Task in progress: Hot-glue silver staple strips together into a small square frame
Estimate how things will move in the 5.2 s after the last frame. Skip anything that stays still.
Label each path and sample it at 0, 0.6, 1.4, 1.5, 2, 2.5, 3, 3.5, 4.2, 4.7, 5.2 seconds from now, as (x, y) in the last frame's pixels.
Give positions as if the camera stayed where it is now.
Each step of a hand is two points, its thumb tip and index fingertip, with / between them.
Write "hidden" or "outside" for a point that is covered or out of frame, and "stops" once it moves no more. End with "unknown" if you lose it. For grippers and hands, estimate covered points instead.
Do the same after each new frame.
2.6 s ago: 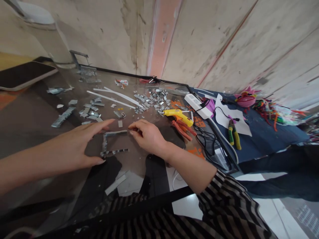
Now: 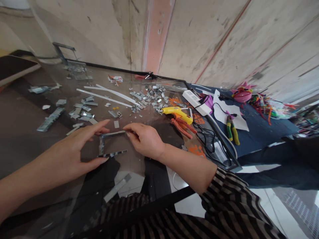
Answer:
left hand: (106, 155)/(107, 120) (107, 156)/(111, 128) (107, 157)/(112, 133) (107, 157)/(112, 133) (107, 156)/(111, 130) (106, 155)/(111, 129) stops

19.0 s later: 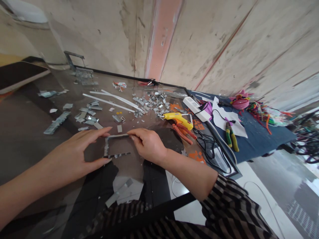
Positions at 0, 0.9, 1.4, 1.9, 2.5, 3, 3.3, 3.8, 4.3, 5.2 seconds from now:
left hand: (108, 156)/(111, 129) (108, 155)/(111, 128) (103, 157)/(105, 126) (107, 156)/(108, 128) (106, 151)/(108, 127) stops

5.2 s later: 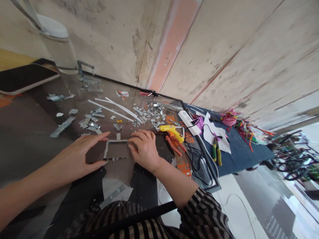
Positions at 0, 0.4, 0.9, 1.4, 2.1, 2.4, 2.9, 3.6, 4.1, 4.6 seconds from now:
short silver staple strip: (117, 127) (117, 127) (117, 127) (117, 124) (123, 119) (116, 118) (116, 120) (111, 122) stops
left hand: (104, 156)/(109, 132) (104, 157)/(109, 133) (104, 159)/(110, 134) (105, 159)/(110, 134) (102, 151)/(105, 133) (100, 128)/(103, 121) (118, 123)/(118, 118) (113, 129)/(111, 123) (111, 126)/(110, 120) (113, 127)/(107, 115)
right hand: (130, 145)/(128, 143) (132, 140)/(129, 138) (126, 127)/(124, 124) (122, 129)/(122, 126) (124, 124)/(123, 122) (119, 126)/(117, 121) (124, 129)/(118, 125) (117, 129)/(113, 127) (118, 129)/(113, 125) (117, 126)/(113, 122)

